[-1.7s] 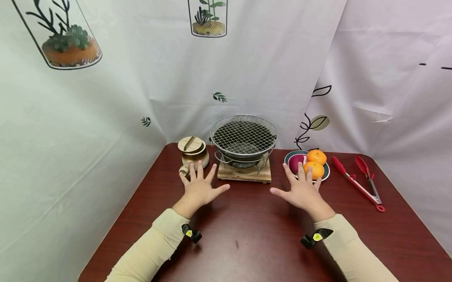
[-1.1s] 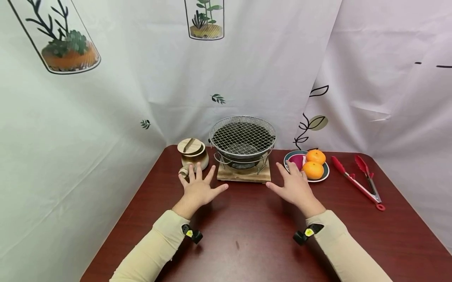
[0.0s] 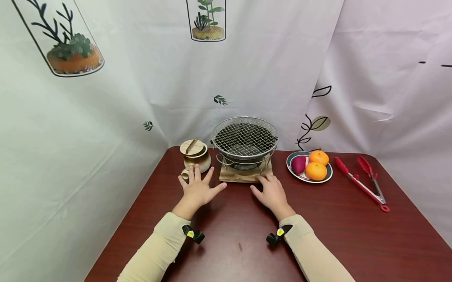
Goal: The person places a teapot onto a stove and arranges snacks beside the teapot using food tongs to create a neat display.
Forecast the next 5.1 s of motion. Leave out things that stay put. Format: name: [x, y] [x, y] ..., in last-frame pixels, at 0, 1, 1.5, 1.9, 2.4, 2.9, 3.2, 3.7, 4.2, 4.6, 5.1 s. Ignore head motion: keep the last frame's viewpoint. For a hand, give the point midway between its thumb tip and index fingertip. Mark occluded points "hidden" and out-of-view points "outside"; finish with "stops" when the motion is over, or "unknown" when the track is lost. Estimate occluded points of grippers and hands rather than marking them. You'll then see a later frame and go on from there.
ceramic teapot with wooden lid: [196, 157] [196, 157] [196, 157] [196, 157] [196, 156] [196, 157] [196, 157] [197, 156] [195, 155] [194, 153] [193, 146]
left hand: [215, 176] [196, 167] [188, 163] [186, 163] [187, 165] [188, 168] [188, 168] [188, 168] [185, 166] [184, 164] [183, 157]

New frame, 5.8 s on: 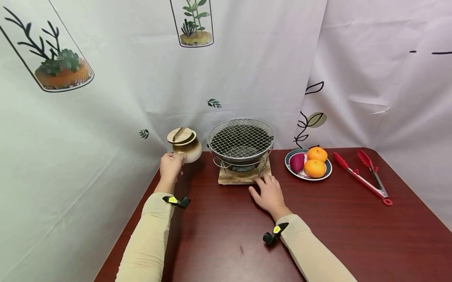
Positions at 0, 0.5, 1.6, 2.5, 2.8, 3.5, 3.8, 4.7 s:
ceramic teapot with wooden lid: [186, 145] [185, 141] [186, 129] [196, 117] [201, 116] [218, 115] [223, 114] [234, 116]
left hand: [176, 155] [175, 153] [176, 140] [186, 128] [192, 126] [208, 124] [213, 124] [223, 125]

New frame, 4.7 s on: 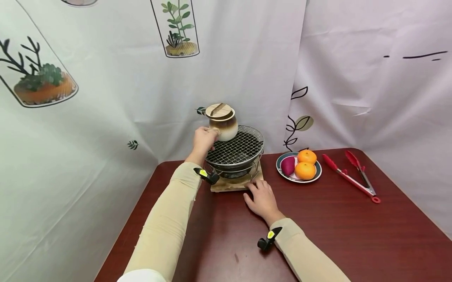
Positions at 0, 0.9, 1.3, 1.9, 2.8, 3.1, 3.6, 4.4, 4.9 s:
left hand: [212, 132] [213, 131] [211, 130] [204, 128] [201, 126] [201, 125] [203, 124] [194, 117] [188, 123]

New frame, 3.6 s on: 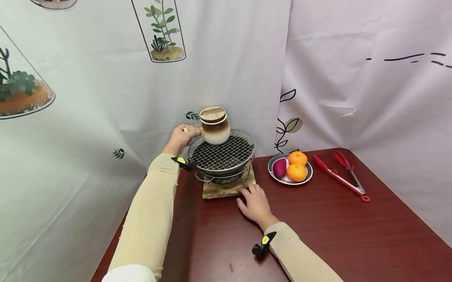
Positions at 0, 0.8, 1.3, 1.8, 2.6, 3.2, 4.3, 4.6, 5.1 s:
left hand: [192, 130] [183, 122] [176, 129] [190, 154] [202, 184] [211, 195] [223, 200] stops

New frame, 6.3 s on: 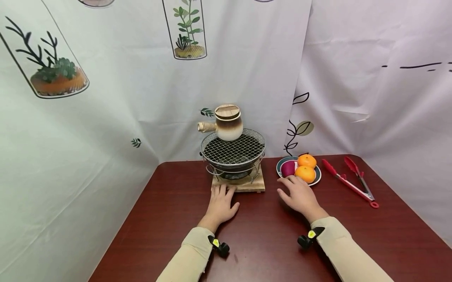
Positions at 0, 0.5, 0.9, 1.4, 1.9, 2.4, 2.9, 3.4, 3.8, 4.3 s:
right hand: [276, 187] [297, 186] [312, 186] [333, 184] [352, 183] [358, 185] stops

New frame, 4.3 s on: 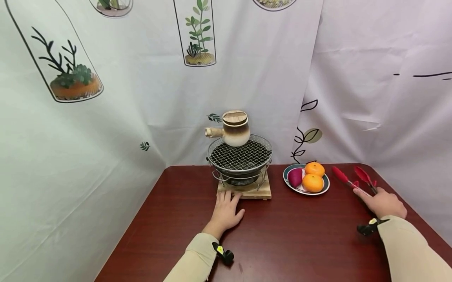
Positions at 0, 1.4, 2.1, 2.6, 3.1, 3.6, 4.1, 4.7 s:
red food tongs: [363, 185] [356, 174] [347, 184] [337, 189] [336, 193] [337, 194] [337, 191] [336, 184]
orange: [313, 183] [313, 183] [313, 183] [313, 183] [313, 183] [312, 182] [313, 180] [312, 171]
right hand: [370, 196] [366, 183] [357, 192] [349, 195] [346, 199] [346, 201] [346, 198] [346, 189]

